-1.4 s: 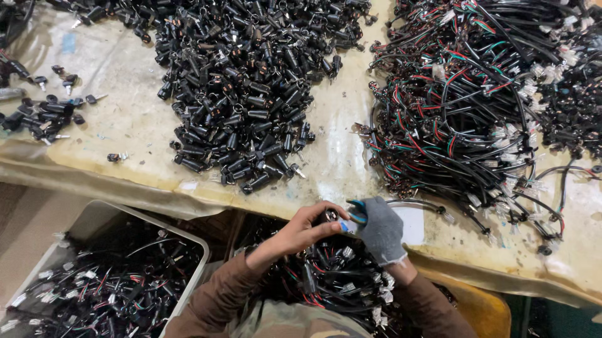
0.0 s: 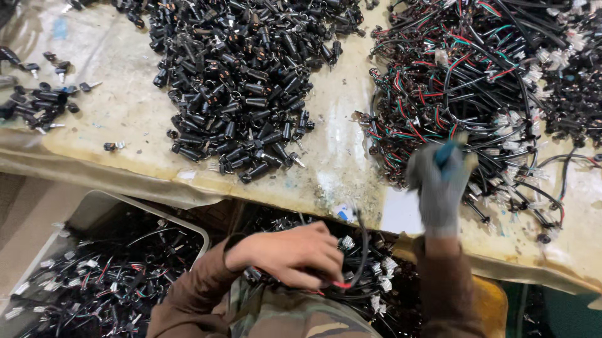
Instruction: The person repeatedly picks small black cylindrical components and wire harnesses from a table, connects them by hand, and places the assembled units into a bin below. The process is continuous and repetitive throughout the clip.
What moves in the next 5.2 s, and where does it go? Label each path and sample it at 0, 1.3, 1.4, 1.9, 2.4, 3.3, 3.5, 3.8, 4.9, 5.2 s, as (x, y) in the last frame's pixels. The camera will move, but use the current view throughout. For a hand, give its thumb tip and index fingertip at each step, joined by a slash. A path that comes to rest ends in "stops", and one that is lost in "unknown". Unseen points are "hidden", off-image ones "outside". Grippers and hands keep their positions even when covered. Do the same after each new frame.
blue-handled pliers: (446, 155) (448, 193) (489, 210) (371, 211) (419, 229) (335, 192) (339, 199) (339, 201) (350, 239) (372, 235)
small black keyed part: hidden (294, 94) (313, 117) (316, 135) (208, 105) hidden hidden hidden hidden hidden
black wire harness: hidden (419, 164) (435, 169) (410, 181) (419, 186) (388, 176) (384, 182) (385, 180) (331, 175) (332, 192)
black lock cylinder: hidden hidden hidden hidden hidden (314, 125) (311, 151) (309, 176) (326, 241) (327, 235)
left hand: (319, 294)/(336, 289) (300, 114)/(297, 113) (310, 121)/(307, 116) (315, 143)/(315, 134) (214, 104)/(206, 93) (320, 132)/(315, 118) (325, 157)/(311, 142) (329, 190)/(317, 173) (334, 257)/(342, 236) (339, 246)/(333, 235)
right hand: (420, 148)/(419, 164) (428, 178)/(428, 172) (478, 194)/(474, 183) (360, 214)/(367, 203) (399, 222)/(398, 217) (338, 198)/(338, 180) (333, 210)/(332, 189) (334, 212)/(337, 190) (343, 248)/(338, 228) (342, 244)/(354, 231)

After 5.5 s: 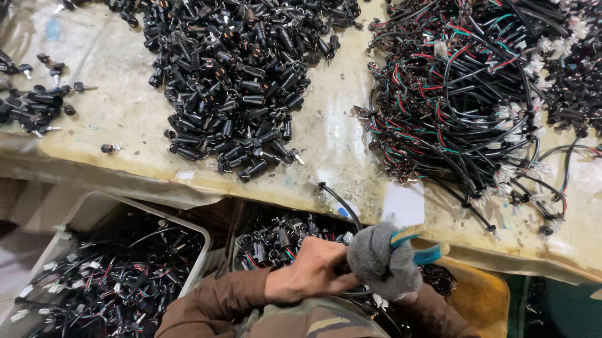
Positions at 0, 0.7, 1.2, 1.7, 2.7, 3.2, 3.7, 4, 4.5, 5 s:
blue-handled pliers: (410, 248) (351, 136) (376, 187) (341, 180) (397, 227) (411, 255) (415, 204) (440, 192) (343, 178) (338, 182)
black wire harness: (346, 207) (347, 260) hidden hidden hidden hidden hidden hidden hidden hidden
black lock cylinder: (342, 268) (318, 254) hidden hidden hidden hidden hidden hidden hidden hidden
black lock cylinder: (256, 170) (256, 170) (258, 160) (288, 182) (330, 239) (344, 255) (318, 248) hidden hidden hidden
black wire harness: hidden hidden hidden (376, 162) (340, 187) (349, 198) (366, 257) (366, 257) hidden hidden
black wire harness: hidden hidden hidden hidden (438, 209) (438, 209) (445, 195) (409, 174) (377, 154) (384, 162)
left hand: (356, 280)/(353, 264) (307, 284)/(334, 258) (266, 167)/(257, 154) (281, 175)/(297, 183) (342, 244)/(342, 231) (359, 267)/(355, 250) (285, 300)/(328, 285) (296, 301)/(329, 281) (307, 225)/(317, 213) (300, 140)/(294, 125)
right hand: (411, 263)/(387, 262) (360, 137)/(362, 136) (350, 186)/(360, 181) (336, 186)/(345, 177) (355, 226)/(368, 228) (396, 247)/(386, 254) (414, 208)/(413, 192) (431, 165)/(434, 166) (342, 182)/(344, 173) (334, 188)/(336, 172)

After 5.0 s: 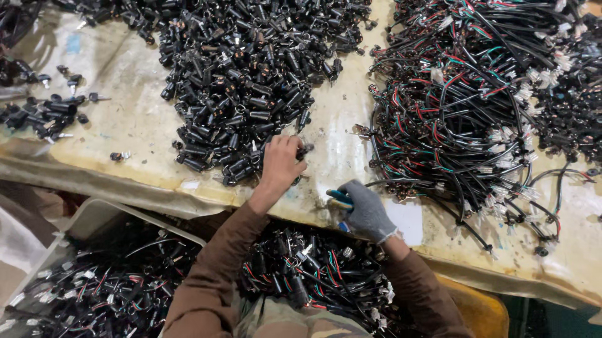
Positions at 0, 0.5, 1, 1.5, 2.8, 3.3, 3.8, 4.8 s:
blue-handled pliers: (340, 200) (345, 200) (362, 243) (357, 251) (424, 254) (380, 259) (369, 265) (434, 225)
black wire harness: (386, 182) (394, 192) (368, 195) (351, 199) (359, 217) (356, 208) (356, 211) (368, 206)
black lock cylinder: (303, 150) (321, 204) (333, 247) (332, 259) (354, 271) (345, 246) (340, 263) (358, 246)
left hand: (304, 158)/(299, 143) (316, 193)/(330, 200) (343, 264)/(345, 245) (339, 270)/(333, 254) (356, 277)/(350, 267) (351, 260)/(349, 236) (343, 276)/(330, 255) (368, 258)/(365, 238)
right hand: (336, 205)/(339, 190) (343, 198)/(352, 195) (353, 252)/(354, 239) (335, 260)/(342, 246) (415, 253)/(402, 258) (356, 250)/(363, 241) (348, 263)/(352, 249) (484, 241)/(424, 240)

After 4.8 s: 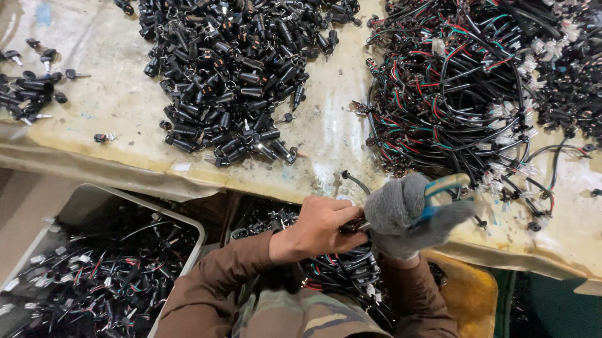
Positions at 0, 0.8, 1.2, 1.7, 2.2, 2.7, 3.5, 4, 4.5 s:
blue-handled pliers: (428, 203) (449, 114) (458, 77) (380, 159) (340, 181) (368, 222) (420, 199) (401, 157) (324, 164)
black wire harness: (361, 186) (367, 259) hidden hidden hidden hidden hidden hidden hidden
black lock cylinder: (299, 95) (299, 95) (293, 88) (296, 103) (313, 176) (339, 215) (344, 234) (295, 267) hidden
black wire harness: hidden hidden (438, 64) (393, 97) (359, 137) (346, 178) (338, 186) (342, 230) hidden
black wire harness: hidden hidden hidden (329, 116) (329, 116) (329, 116) (329, 116) (329, 116) (340, 137)
left hand: (362, 238)/(359, 218) (306, 284)/(334, 260) (304, 98)/(292, 89) (302, 119)/(299, 99) (313, 192)/(325, 175) (344, 236)/(350, 214) (360, 248)/(355, 225) (313, 269)/(320, 258) (275, 154)/(283, 142)
right hand: (478, 216)/(418, 218) (436, 100)/(453, 107) (432, 77)/(442, 75) (369, 153)/(370, 156) (341, 183)/(346, 175) (355, 227)/(358, 207) (465, 197)/(420, 206) (364, 167)/(368, 171) (314, 175)/(326, 168)

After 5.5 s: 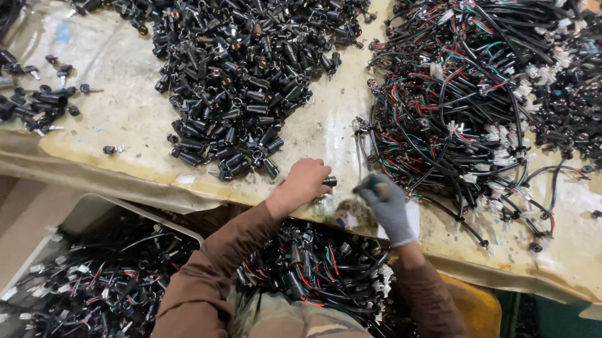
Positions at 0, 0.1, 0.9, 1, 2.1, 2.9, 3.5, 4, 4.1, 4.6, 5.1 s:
blue-handled pliers: (374, 188) (400, 186) (390, 235) (360, 232) (422, 246) (413, 136) (431, 127) (431, 141) (483, 138) (333, 185) (344, 198)
black wire harness: (359, 164) (353, 179) (350, 193) (332, 190) (352, 216) (367, 272) hidden hidden hidden hidden hidden
black lock cylinder: (328, 181) (335, 179) (335, 228) (331, 238) (347, 269) hidden hidden hidden hidden hidden hidden
black lock cylinder: hidden hidden hidden hidden hidden hidden (273, 133) (306, 188) (304, 193) (286, 190) (307, 198)
left hand: (333, 187)/(328, 178) (334, 188)/(328, 178) (340, 242)/(343, 228) (339, 253)/(339, 238) (360, 281)/(350, 268) (307, 265)/(326, 239) (280, 141)/(276, 128) (304, 177)/(311, 184) (303, 181)/(311, 188) (299, 198)/(301, 191) (321, 208)/(327, 196)
right hand: (356, 188)/(361, 185) (377, 185)/(378, 188) (354, 239)/(360, 222) (349, 246)/(351, 224) (429, 250)/(398, 264) (391, 140)/(401, 135) (417, 131)/(434, 134) (405, 144)/(412, 151) (467, 117)/(466, 123) (326, 187)/(337, 188) (337, 202)/(342, 195)

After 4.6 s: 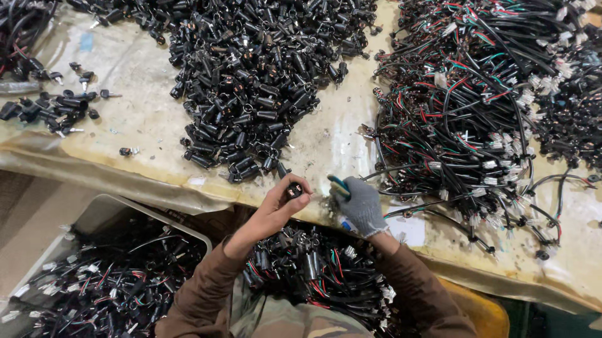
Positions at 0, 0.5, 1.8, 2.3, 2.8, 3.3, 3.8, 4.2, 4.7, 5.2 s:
blue-handled pliers: (340, 188) (350, 200) (449, 183) (438, 191) (350, 183) (463, 175) (360, 215) (415, 217) (402, 231) (391, 192)
black lock cylinder: (294, 191) (315, 198) (332, 235) hidden hidden hidden hidden hidden hidden hidden
black wire harness: (386, 171) (381, 178) (366, 206) hidden hidden hidden hidden hidden hidden hidden
black lock cylinder: (281, 170) (281, 170) (281, 170) (288, 168) (320, 171) (333, 204) (334, 220) (352, 250) (329, 195) hidden
black wire harness: hidden hidden hidden hidden hidden (433, 133) (328, 188) (345, 202) (335, 168) (368, 278)
black wire harness: hidden hidden hidden (384, 207) (413, 206) (413, 206) (413, 206) (413, 206) (413, 206) (369, 191)
left hand: (307, 199)/(308, 192) (328, 208)/(334, 197) (341, 242)/(349, 240) (285, 182)/(302, 172) (312, 162)/(326, 157) (342, 215)/(348, 205) (343, 238)/(339, 226) (357, 263)/(355, 244) (336, 202)/(339, 185) (298, 314)/(339, 295)
right hand: (332, 189)/(343, 191) (344, 204)/(348, 198) (415, 170)/(411, 181) (412, 175)/(410, 177) (358, 191)/(359, 181) (422, 161)/(424, 164) (338, 219)/(346, 207) (456, 221)/(407, 228) (384, 214)/(384, 218) (376, 194)/(388, 181)

